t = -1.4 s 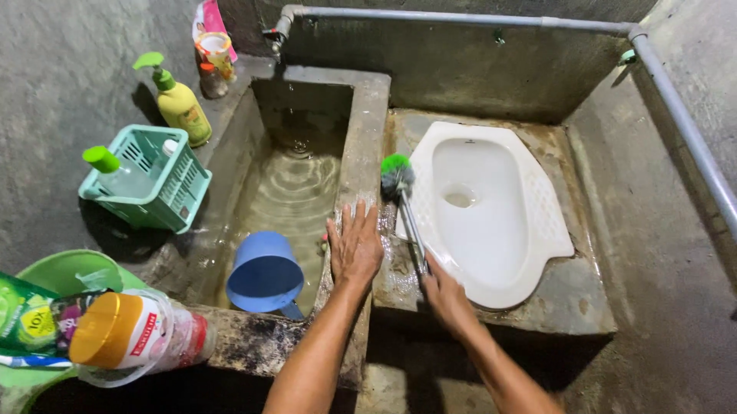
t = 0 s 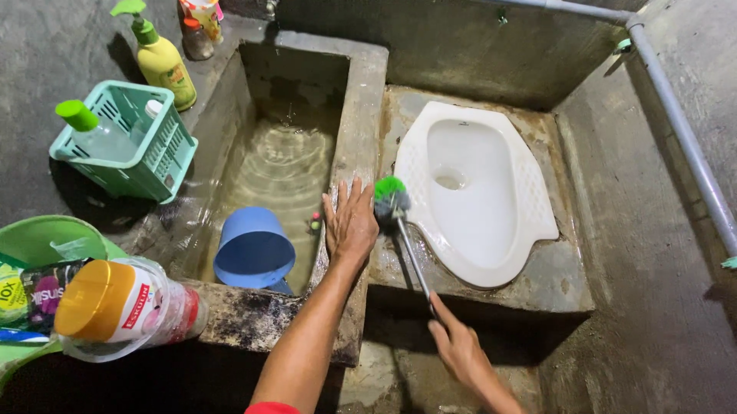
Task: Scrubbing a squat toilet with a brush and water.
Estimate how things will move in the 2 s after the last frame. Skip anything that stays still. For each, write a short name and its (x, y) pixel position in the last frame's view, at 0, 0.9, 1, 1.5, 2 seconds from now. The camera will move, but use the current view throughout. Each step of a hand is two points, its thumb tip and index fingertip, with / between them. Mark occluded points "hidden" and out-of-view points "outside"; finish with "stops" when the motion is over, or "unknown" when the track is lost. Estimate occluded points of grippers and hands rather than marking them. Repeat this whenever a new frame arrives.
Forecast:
toilet brush with green and grey bristles: (407, 239) (412, 236) (412, 229) (411, 246) (415, 276)
right hand: (431, 325)/(438, 297) (440, 320)/(443, 289) (437, 309)/(440, 278) (439, 326)/(441, 295) (457, 373)/(457, 337)

